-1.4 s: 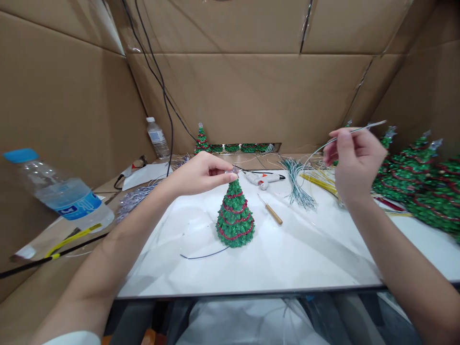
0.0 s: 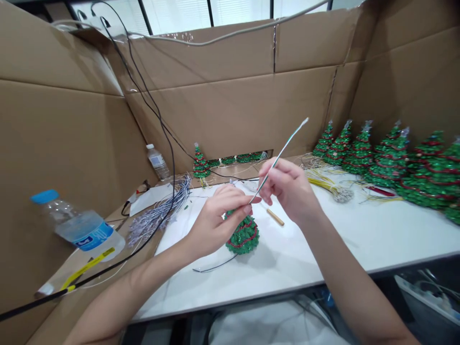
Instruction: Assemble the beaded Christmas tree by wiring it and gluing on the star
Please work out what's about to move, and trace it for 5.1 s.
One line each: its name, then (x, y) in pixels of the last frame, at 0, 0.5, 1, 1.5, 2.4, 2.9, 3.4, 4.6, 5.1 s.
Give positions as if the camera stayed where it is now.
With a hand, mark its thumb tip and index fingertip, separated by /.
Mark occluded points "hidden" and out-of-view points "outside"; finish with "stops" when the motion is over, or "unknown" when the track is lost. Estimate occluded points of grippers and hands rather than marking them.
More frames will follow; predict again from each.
green and white LED wire: (275, 161) (297, 167) (311, 157) (275, 176) (281, 179) (260, 189) (251, 196) (268, 208) (273, 204)
left hand: (253, 209)/(261, 214) (236, 243)/(245, 239) (221, 232)/(221, 214) (225, 234)/(225, 216) (210, 236)/(223, 232) (220, 234)/(226, 231) (222, 231)/(224, 235) (216, 226)/(214, 234) (212, 224)/(217, 230)
right hand: (269, 169)/(262, 176) (293, 163)/(281, 181) (313, 143)/(298, 159) (280, 160)/(272, 175) (286, 166)/(280, 182) (265, 180)/(260, 195) (253, 188)/(253, 201) (240, 219)/(256, 224) (240, 211)/(252, 220)

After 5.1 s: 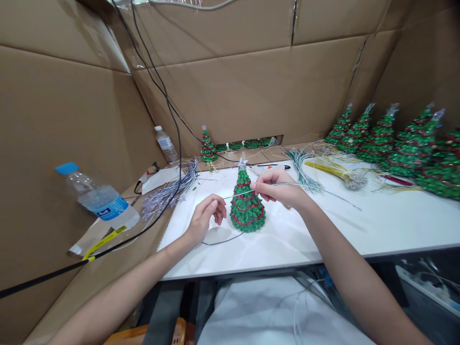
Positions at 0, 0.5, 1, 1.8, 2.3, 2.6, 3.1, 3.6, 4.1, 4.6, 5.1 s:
green and white LED wire: (282, 184) (282, 184) (284, 182) (284, 188) (286, 188) (284, 188) (279, 187) (282, 183) (306, 172) (325, 182) (322, 187)
left hand: (220, 201)/(224, 208) (217, 198)/(222, 206) (220, 199)/(221, 207) (220, 202)/(221, 211) (224, 206)/(225, 214) (223, 205)/(225, 212) (225, 207)/(227, 211) (227, 211)/(229, 215) stops
right hand: (248, 189)/(259, 198) (250, 189)/(263, 199) (249, 187)/(263, 194) (245, 194)/(258, 200) (246, 191)/(252, 199) (245, 195)/(250, 200) (242, 199)/(242, 193) (242, 196)/(243, 197) (268, 166)/(267, 170) (274, 169)/(273, 175) (270, 173)/(267, 178)

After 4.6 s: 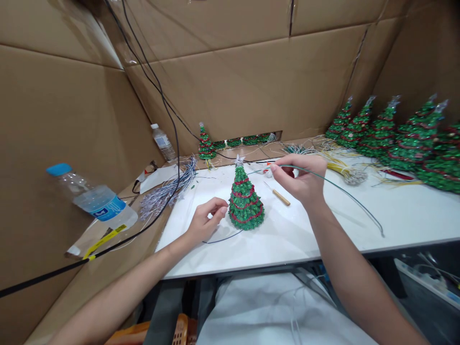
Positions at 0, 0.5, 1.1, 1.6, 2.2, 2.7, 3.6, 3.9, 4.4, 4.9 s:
green beaded Christmas tree with clear star: (244, 199) (244, 199) (244, 199) (244, 199) (244, 200) (236, 198) (230, 192) stops
green and white LED wire: (323, 178) (321, 184) (315, 191) (306, 182) (305, 181) (306, 180) (304, 201) (308, 203) (309, 217) (311, 212)
left hand: (226, 208)/(227, 211) (226, 208)/(227, 211) (226, 208)/(227, 212) (235, 218)/(228, 197) (246, 231)/(239, 193) (235, 220)/(227, 187) (229, 211)/(221, 182) stops
right hand: (271, 166)/(270, 173) (266, 170)/(265, 176) (258, 178)/(257, 184) (251, 174)/(251, 176) (250, 174)/(251, 177) (251, 178)/(253, 181) (251, 180)/(252, 187) (252, 181)/(256, 191) (251, 185)/(256, 191) (250, 185)/(255, 192)

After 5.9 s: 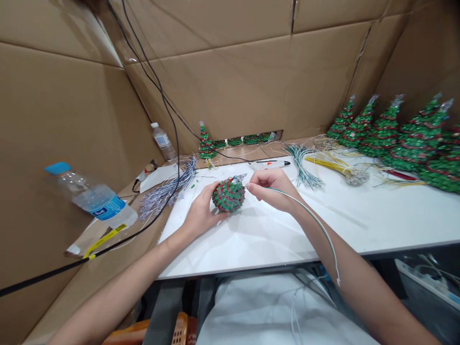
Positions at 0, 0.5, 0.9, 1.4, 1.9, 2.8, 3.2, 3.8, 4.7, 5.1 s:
green and white LED wire: (312, 213) (312, 213) (315, 213) (321, 220) (317, 216) (320, 216) (309, 208) (307, 194) (305, 200) (299, 212)
right hand: (247, 188)/(253, 196) (250, 186)/(255, 194) (250, 187)/(256, 195) (249, 188)/(254, 196) (256, 188)/(256, 195) (259, 185)/(265, 193) (254, 183)/(255, 188) (248, 175)/(250, 177) (245, 180)/(251, 178) (253, 182)/(251, 183)

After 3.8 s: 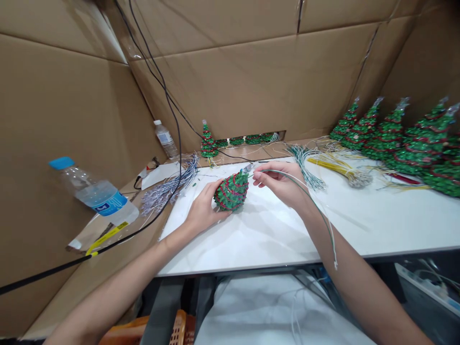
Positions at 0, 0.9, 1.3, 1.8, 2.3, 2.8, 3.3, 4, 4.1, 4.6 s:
green and white LED wire: (310, 195) (308, 201) (303, 212) (303, 215) (298, 208) (309, 200) (305, 203) (301, 195) stops

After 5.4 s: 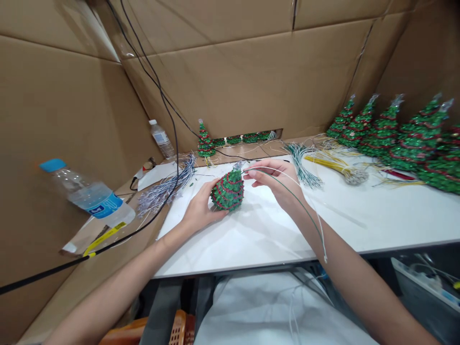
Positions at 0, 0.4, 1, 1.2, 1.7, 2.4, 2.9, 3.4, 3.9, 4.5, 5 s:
green beaded Christmas tree with clear star: (229, 190) (228, 189) (228, 190) (228, 190) (228, 190) (228, 190) (228, 190) (229, 190) (229, 190) (234, 192) (238, 192)
green and white LED wire: (300, 193) (285, 196) (282, 196) (284, 195) (279, 201) (273, 205) (273, 205) (268, 207) (289, 197) (313, 195) (313, 197)
right hand: (248, 172)/(250, 171) (247, 173)/(247, 172) (247, 177)/(246, 177) (248, 176)/(246, 174) (246, 177)/(248, 176) (244, 176)/(248, 176) (243, 175)/(248, 177) (243, 178)/(243, 178) (246, 174)/(243, 176) (257, 178)/(259, 181) (264, 180)/(268, 188)

